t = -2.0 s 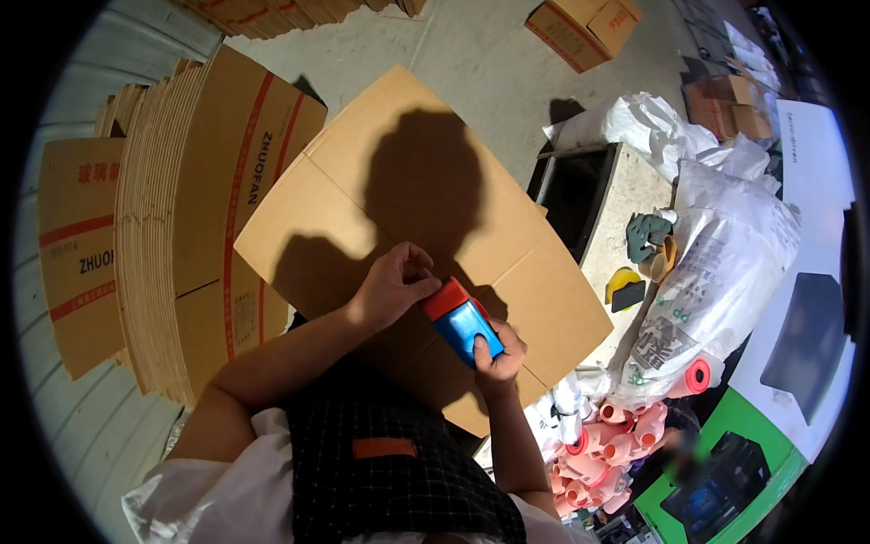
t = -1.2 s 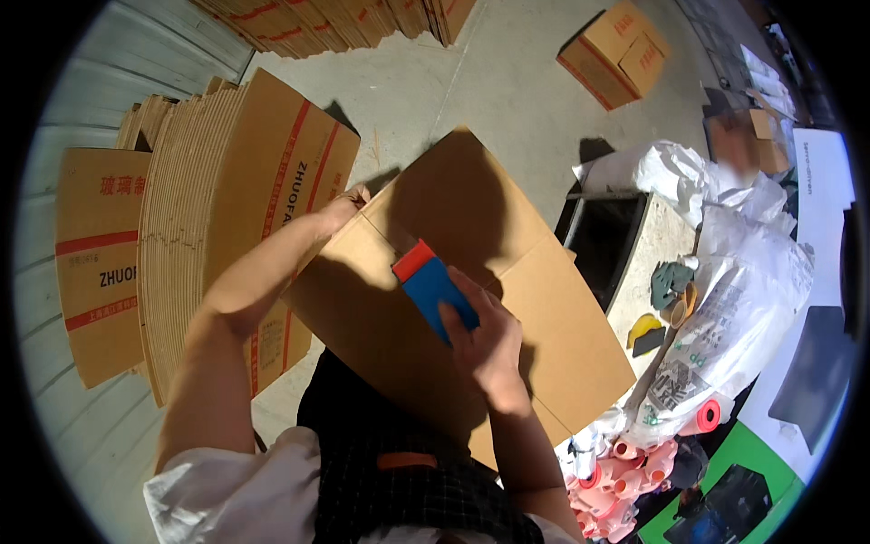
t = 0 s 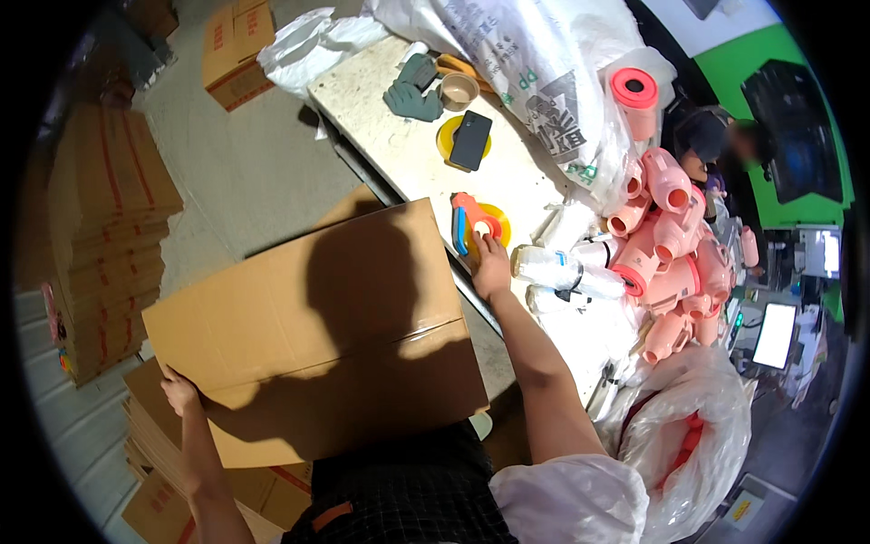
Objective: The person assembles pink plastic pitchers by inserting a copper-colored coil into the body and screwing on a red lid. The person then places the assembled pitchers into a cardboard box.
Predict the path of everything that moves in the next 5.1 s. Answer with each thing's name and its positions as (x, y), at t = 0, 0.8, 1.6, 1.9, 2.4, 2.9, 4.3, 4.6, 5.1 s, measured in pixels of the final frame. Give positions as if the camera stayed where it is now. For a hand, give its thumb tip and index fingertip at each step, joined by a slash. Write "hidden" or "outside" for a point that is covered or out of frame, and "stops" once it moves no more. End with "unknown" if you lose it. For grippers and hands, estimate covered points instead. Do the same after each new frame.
large cardboard box: (319, 340) (283, 291) (311, 277) (314, 286) (319, 282) stops
black smartphone: (470, 140) (470, 140) (470, 131) (471, 69) (450, 66) (461, 75) (443, 76) (447, 79) (448, 71)
left hand: (163, 362)/(167, 379) (196, 447)/(206, 422) (413, 365)/(399, 342) (412, 374)/(395, 357) (416, 376)/(406, 357) (417, 379)/(405, 359) (416, 382)/(406, 362) (412, 377)/(403, 357) (411, 377)/(400, 358)
right hand: (474, 259)/(479, 236) (443, 335)/(429, 329) (450, 153)/(485, 139) (458, 99)/(490, 74) (442, 89)/(471, 66) (453, 99)/(478, 79) (439, 95)/(444, 85) (451, 102)/(463, 92) (464, 69)/(455, 73)

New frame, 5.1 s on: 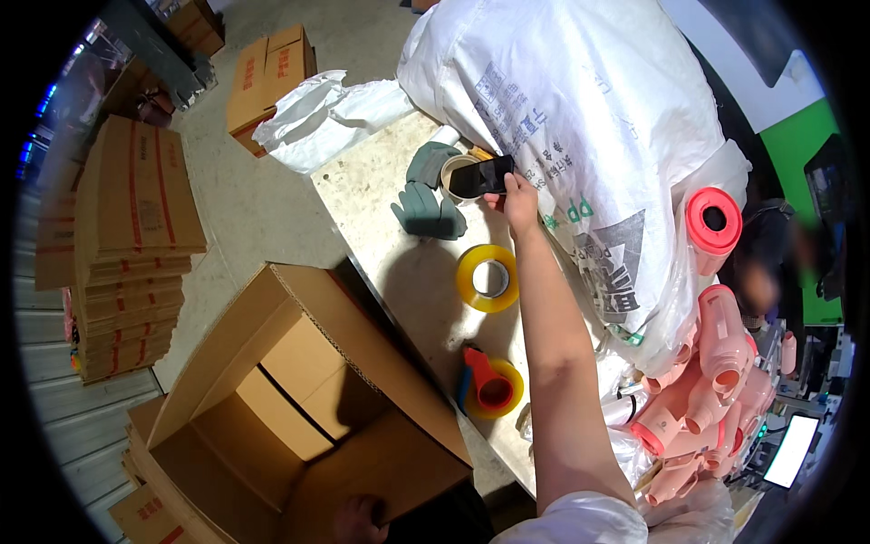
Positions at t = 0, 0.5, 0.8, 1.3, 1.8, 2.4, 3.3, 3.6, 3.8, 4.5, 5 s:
large cardboard box: (306, 408) (299, 421) (294, 427) (300, 409) (303, 407) (314, 443) (365, 509) (349, 477) (372, 497) (390, 537) outside
black smartphone: (483, 177) (481, 174) (481, 174) (479, 174) (470, 180) (462, 210) stops
left hand: (383, 517)/(376, 500) (388, 515)/(378, 497) (380, 509)/(375, 496) (391, 515)/(385, 500) (386, 517)/(380, 502) (374, 505)/(379, 490) (366, 515)/(364, 504) (418, 492)/(398, 470) (382, 484)/(367, 462) (416, 469)/(412, 461) (433, 480)/(429, 473)
right hand: (505, 172)/(494, 174) (506, 231)/(495, 243) (508, 210)/(509, 221) (493, 192)/(495, 183) (499, 206)/(492, 188) (486, 450)/(486, 441) outside outside outside/(571, 541) (584, 532)/(588, 524) (677, 442)/(677, 443)

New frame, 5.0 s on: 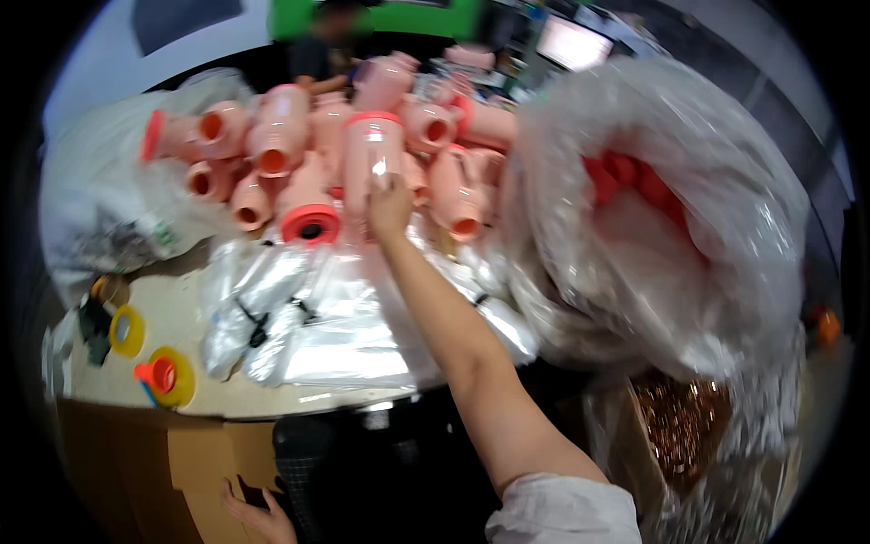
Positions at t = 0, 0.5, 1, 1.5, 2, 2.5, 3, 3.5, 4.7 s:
pink plastic pitcher: (372, 163) (496, 496) (471, 498) (432, 478) (411, 503) (408, 504) (408, 502) (427, 508) (385, 425)
copper ring: hidden hidden hidden (654, 381) (393, 447) (402, 483) (403, 482) (428, 497) (427, 467)
left hand: (258, 492)/(223, 483) (469, 462)/(471, 425) (441, 517)/(451, 458) (418, 482)/(411, 458) (360, 448)/(377, 415) (377, 477)/(361, 459) (371, 479)/(368, 459) (393, 464)/(400, 451) (372, 461)/(355, 432)
right hand: (373, 184)/(385, 185) (483, 488)/(484, 482) (653, 419)/(657, 416) (660, 400)/(664, 390) (420, 436)/(408, 434) (421, 474)/(432, 466) (421, 455)/(414, 445) (424, 449)/(403, 451) (600, 246)/(628, 224)

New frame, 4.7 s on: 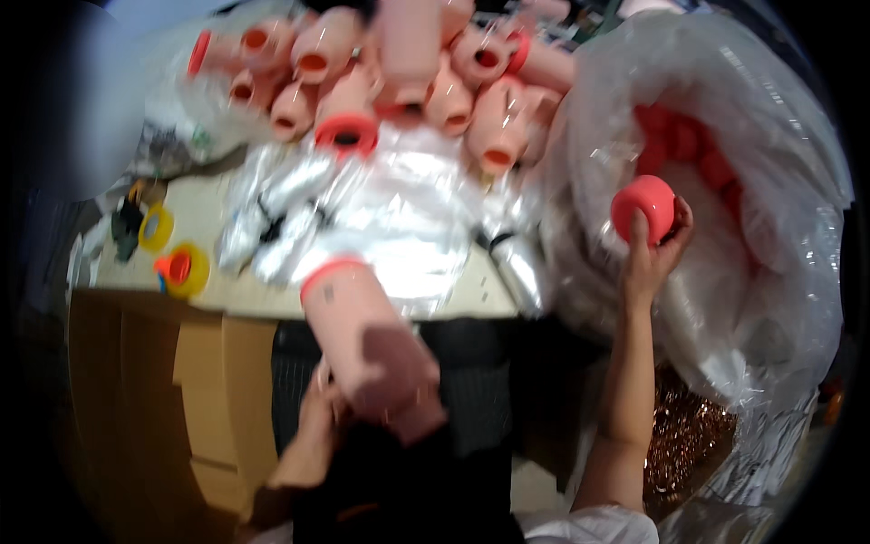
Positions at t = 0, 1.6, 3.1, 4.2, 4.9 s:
pink plastic pitcher: (370, 347) (417, 411) (301, 395) hidden hidden
pink plastic pitcher: (500, 125) (500, 125) (500, 125) (475, 223) (377, 419)
clear plastic bag: hidden (406, 251) (297, 390) hidden hidden
left hand: (348, 381)/(344, 349) (403, 280)/(399, 276) (299, 457)/(277, 433) (264, 322)/(242, 274) (352, 350)/(368, 316)
right hand: (645, 208)/(682, 196) (434, 381)/(421, 363) (350, 476)/(340, 450) (546, 269)/(555, 243) (657, 419)/(659, 418)

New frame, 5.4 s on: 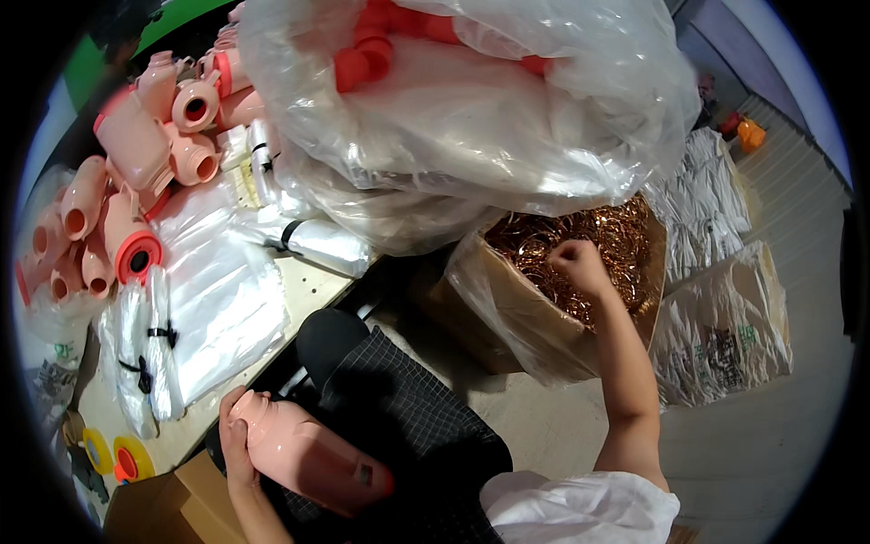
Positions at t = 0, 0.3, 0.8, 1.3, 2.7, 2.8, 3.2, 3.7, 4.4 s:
pink plastic pitcher: (310, 453) (306, 449) (293, 464) (298, 465) (258, 381) (244, 377) (224, 394) (321, 428) (322, 419)
copper ring: hidden (395, 271) (280, 438) (286, 446) (301, 397) (286, 387) (277, 402) hidden hidden
red lid: hidden hidden hidden hidden hidden (359, 65) (299, 417) hidden hidden
clear plastic bag: hidden hidden hidden hidden hidden hidden hidden (208, 315) (241, 316)
left hand: (236, 421)/(245, 388) (243, 412)/(250, 384) (253, 440)/(245, 419) (252, 454)/(252, 438) (269, 423)/(251, 405) (255, 428)/(239, 407) (252, 456)/(229, 433) (252, 413)/(248, 406) (225, 340)/(241, 337)
right hand: (552, 261)/(551, 259) (421, 302)/(420, 294) (291, 423)/(292, 413) (293, 417)/(283, 410) (333, 82)/(348, 54) (335, 80)/(362, 47) (312, 438)/(281, 377) (322, 392)/(290, 361) (287, 315)/(279, 317)

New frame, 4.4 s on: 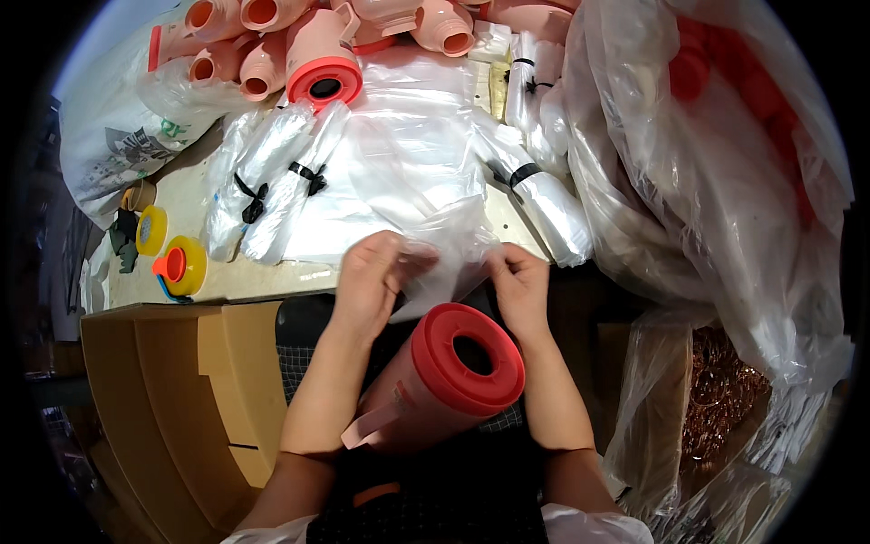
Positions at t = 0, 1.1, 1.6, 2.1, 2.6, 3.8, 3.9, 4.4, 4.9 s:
pink plastic pitcher: (438, 381) (215, 443) (269, 503) hidden hidden hidden hidden hidden hidden
pink plastic pitcher: (324, 61) (324, 61) (324, 61) (324, 61) (340, 62) (398, 381) (406, 384) (387, 412) (375, 405)
copper ring: hidden hidden hidden hidden hidden hidden (732, 372) (402, 336) (377, 346)
clear plastic bag: (438, 231) (215, 433) (267, 494) hidden hidden hidden hidden hidden hidden
left hand: (395, 237)/(416, 246) (219, 466)/(198, 445) (281, 497)/(276, 482) (306, 339)/(291, 310) (323, 220)/(311, 199) (392, 438)/(365, 350) (394, 441)/(370, 352) (309, 369)/(348, 315) (358, 350)/(361, 313)
right hand: (481, 258)/(471, 253) (326, 513)/(289, 491) (338, 164)/(361, 138) (436, 45)/(437, 38) (364, 86)/(382, 48) (722, 373)/(724, 373) (724, 383)/(730, 377) (416, 383)/(413, 373) (399, 357)/(410, 353)

